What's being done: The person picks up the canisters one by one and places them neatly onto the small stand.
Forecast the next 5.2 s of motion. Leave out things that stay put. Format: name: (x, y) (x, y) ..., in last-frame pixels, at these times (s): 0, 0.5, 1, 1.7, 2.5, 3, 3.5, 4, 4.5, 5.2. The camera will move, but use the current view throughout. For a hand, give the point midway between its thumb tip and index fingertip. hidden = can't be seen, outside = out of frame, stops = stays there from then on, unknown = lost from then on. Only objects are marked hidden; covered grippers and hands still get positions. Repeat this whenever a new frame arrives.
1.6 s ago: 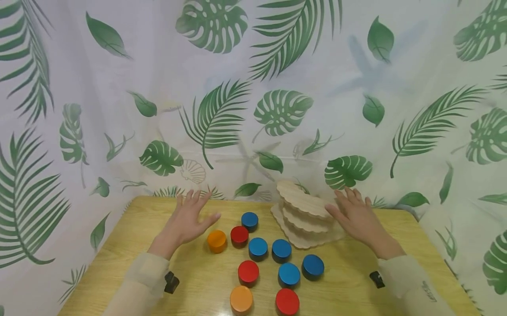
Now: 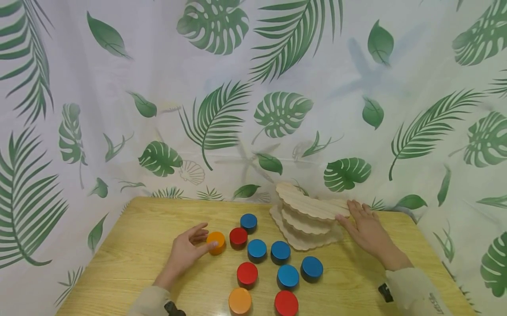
orange canister: (215, 242) (215, 242) (215, 242) (217, 229) (243, 219) (257, 213) (268, 204) (281, 201) (297, 198) (317, 198)
left hand: (224, 226) (228, 230) (230, 233) (230, 221) (255, 213) (269, 208) (280, 200) (292, 199) (306, 197) (324, 197)

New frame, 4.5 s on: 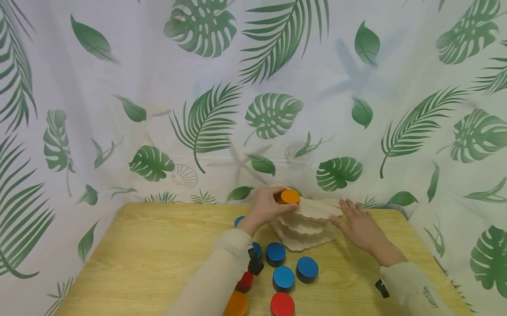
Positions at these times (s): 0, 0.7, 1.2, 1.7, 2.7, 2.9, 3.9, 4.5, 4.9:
orange canister: (290, 198) (310, 197) (319, 197) (328, 199) stops
left hand: (299, 197) (318, 196) (326, 197) (334, 199) (331, 194) (324, 192) (283, 200) (258, 213) (248, 219)

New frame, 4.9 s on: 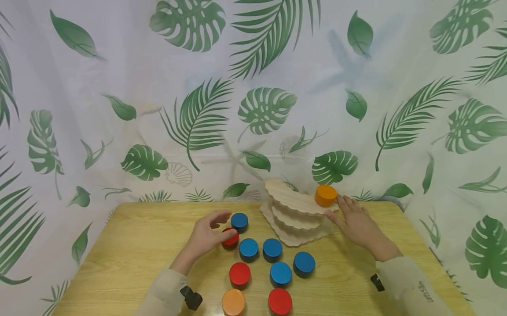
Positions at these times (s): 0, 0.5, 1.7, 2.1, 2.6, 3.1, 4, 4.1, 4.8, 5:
red canister: (230, 239) (230, 239) (230, 238) (230, 238) (230, 235) (238, 221) (265, 203) (268, 201) (288, 199) (293, 199)
left hand: (244, 216) (238, 221) (242, 228) (241, 230) (243, 228) (248, 214) (275, 199) (278, 198) (295, 196) (301, 197)

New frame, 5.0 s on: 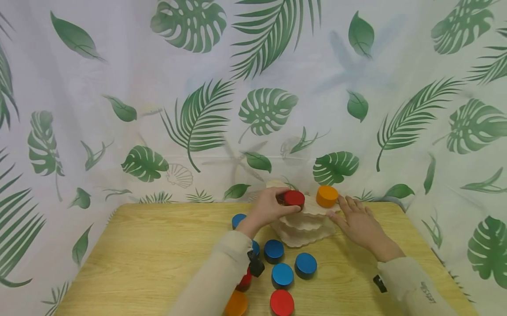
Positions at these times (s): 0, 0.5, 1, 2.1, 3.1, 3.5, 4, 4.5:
red canister: (294, 200) (305, 198) stops
left hand: (302, 198) (310, 195) (311, 192) (314, 192) (303, 193) (280, 197) (260, 216) (257, 231)

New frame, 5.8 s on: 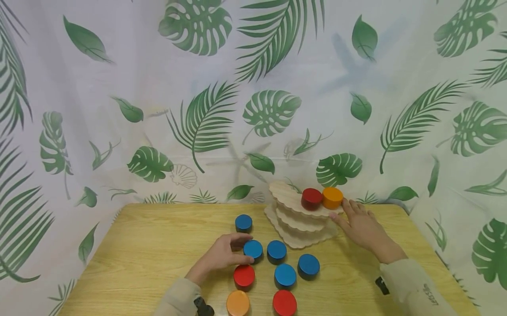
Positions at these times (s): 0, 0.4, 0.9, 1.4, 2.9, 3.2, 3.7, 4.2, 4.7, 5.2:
blue canister: (253, 251) (253, 251) (253, 251) (258, 239) (282, 200) (287, 197) (290, 196) stops
left hand: (261, 240) (261, 241) (261, 241) (266, 230) (290, 195) (293, 192) (297, 191) (299, 191) (299, 189) (296, 187)

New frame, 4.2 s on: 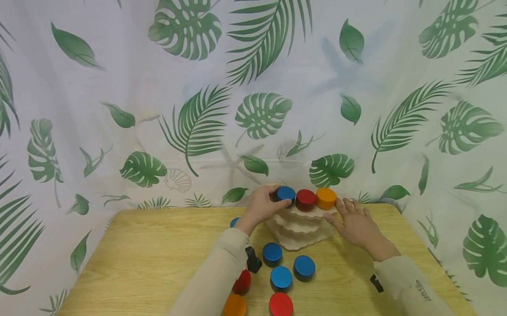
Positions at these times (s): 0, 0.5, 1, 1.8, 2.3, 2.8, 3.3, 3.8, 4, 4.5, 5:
blue canister: (234, 223) (234, 223) (234, 223) (234, 223) (234, 223) (234, 223) (237, 227) (237, 227) (237, 227) (242, 217) (251, 205)
left hand: (292, 192) (293, 190) (290, 188) (262, 196) (255, 206) (251, 213) (249, 218) (249, 219) (249, 219) (254, 209) (261, 198)

